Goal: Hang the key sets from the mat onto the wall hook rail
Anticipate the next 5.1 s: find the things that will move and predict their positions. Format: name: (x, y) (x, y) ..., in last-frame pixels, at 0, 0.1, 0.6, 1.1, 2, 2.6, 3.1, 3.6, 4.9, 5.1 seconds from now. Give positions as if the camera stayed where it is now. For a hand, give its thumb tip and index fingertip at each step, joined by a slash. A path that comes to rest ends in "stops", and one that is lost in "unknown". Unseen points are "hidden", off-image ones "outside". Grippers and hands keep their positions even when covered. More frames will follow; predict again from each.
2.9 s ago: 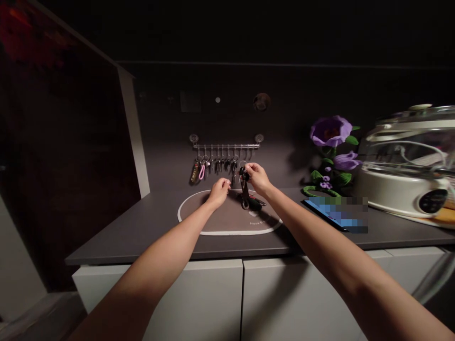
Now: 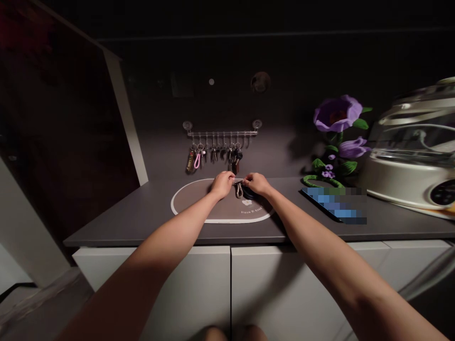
key set with black fob and beige loop: (245, 191) (245, 191) (243, 191) (241, 190) (242, 187) (238, 180) (242, 174) hidden (244, 158) (244, 159)
left hand: (233, 178)/(236, 178) (234, 179)/(236, 179) (235, 178)/(238, 179) (237, 174)/(241, 174) (240, 169)/(239, 171) (236, 165)/(235, 165) (230, 163)/(232, 163) (230, 167)/(233, 168) (232, 173)/(234, 175) (233, 175)/(235, 177)
right hand: (244, 181)/(244, 182) (244, 182)/(244, 183) (243, 184)/(245, 188) (241, 176)/(243, 179) (243, 164)/(244, 171) (241, 167)/(241, 168) (247, 157)/(248, 161) unknown

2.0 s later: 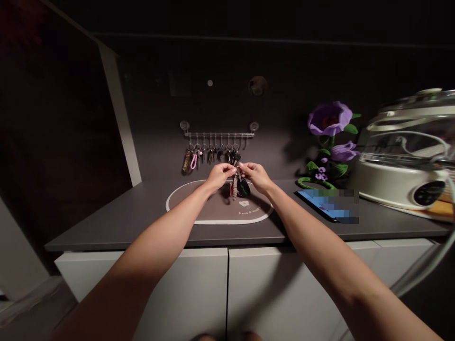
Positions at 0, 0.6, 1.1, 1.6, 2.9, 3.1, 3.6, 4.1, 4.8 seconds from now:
key set with black fob and beige loop: (240, 187) (236, 180) (240, 175) hidden (241, 159) stops
left hand: (238, 170)/(236, 171) (234, 165)/(232, 165) (228, 163)/(229, 164) (227, 167)/(230, 169) (228, 173)/(230, 176) (229, 176)/(231, 178) (228, 180)/(231, 181) (227, 182)/(230, 183) (226, 183)/(229, 183)
right hand: (240, 164)/(241, 171) (238, 168)/(238, 169) (245, 157)/(246, 162) unknown

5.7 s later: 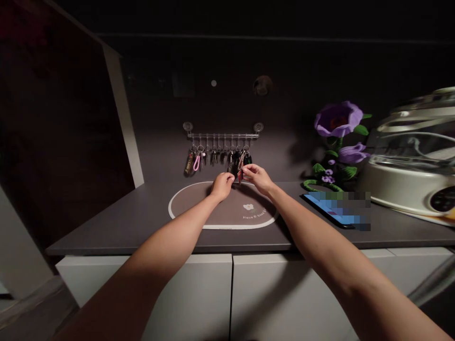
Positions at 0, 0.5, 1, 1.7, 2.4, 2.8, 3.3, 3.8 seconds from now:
key set with brown-gold charm: (189, 163) (189, 163) (189, 163) (189, 163) (189, 163) (189, 163) (189, 163) (202, 162)
key set with pink loop: (197, 162) (197, 162) (197, 162) (197, 162) (197, 162) (197, 162) (197, 162) (207, 161)
key set with red tag: (240, 174) (255, 166) (256, 149) (252, 156) (252, 156) (252, 156) (252, 156) (249, 150)
left hand: (232, 178)/(235, 179) (236, 179)/(239, 182) (236, 180)/(239, 182) (238, 183)/(233, 172) (209, 227)/(187, 179) (196, 196)/(181, 170) (200, 154)/(192, 150) (206, 144)/(212, 148)
right hand: (244, 169)/(244, 170) (254, 159)/(255, 162) (257, 141)/(257, 143) (255, 157)/(257, 156) (235, 222)/(251, 177) (248, 198)/(245, 178) (252, 149)/(256, 149) (243, 146)/(238, 155)

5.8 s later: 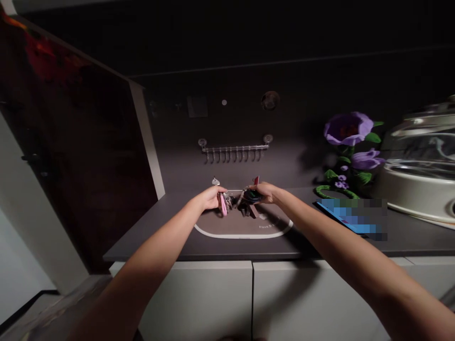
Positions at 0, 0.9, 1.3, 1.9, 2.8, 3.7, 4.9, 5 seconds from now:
key set with pink loop: (223, 204) (217, 211) stops
left hand: (226, 190)/(227, 189) (205, 169)/(200, 197) (203, 193)/(200, 219) (215, 199)/(215, 198) (214, 203)/(215, 204) (208, 188)/(208, 190) (209, 185)/(210, 185) (207, 184)/(209, 184)

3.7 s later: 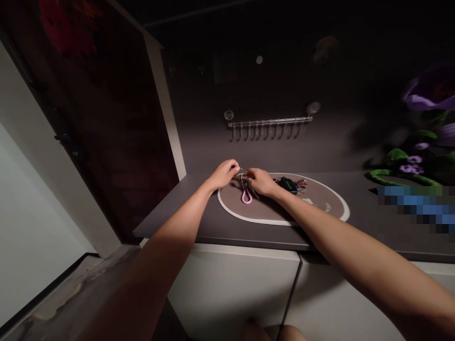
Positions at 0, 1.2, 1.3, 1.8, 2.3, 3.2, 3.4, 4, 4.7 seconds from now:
key set with brown-gold charm: hidden (238, 169) (239, 167) (234, 149) (230, 150) stops
left hand: (239, 168)/(238, 171) (241, 164)/(241, 164) (238, 163)/(239, 164) (226, 161)/(228, 164) (227, 161)/(228, 164) (234, 168)/(236, 169) (238, 174)/(241, 175) (243, 183)/(244, 185) (244, 170)/(241, 171)
right hand: (249, 178)/(243, 177) (248, 159)/(248, 163) (248, 157)/(248, 161) (241, 133)/(238, 138) unknown

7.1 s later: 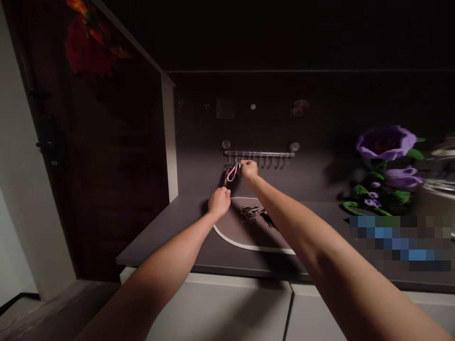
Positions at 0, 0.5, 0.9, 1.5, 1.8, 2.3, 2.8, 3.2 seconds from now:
left hand: (228, 190)/(229, 195) (227, 191)/(227, 194) (227, 191)/(227, 195) (236, 201)/(238, 202) (249, 215)/(250, 214) (250, 217)/(250, 218) (243, 205)/(243, 206) (243, 201)/(242, 203)

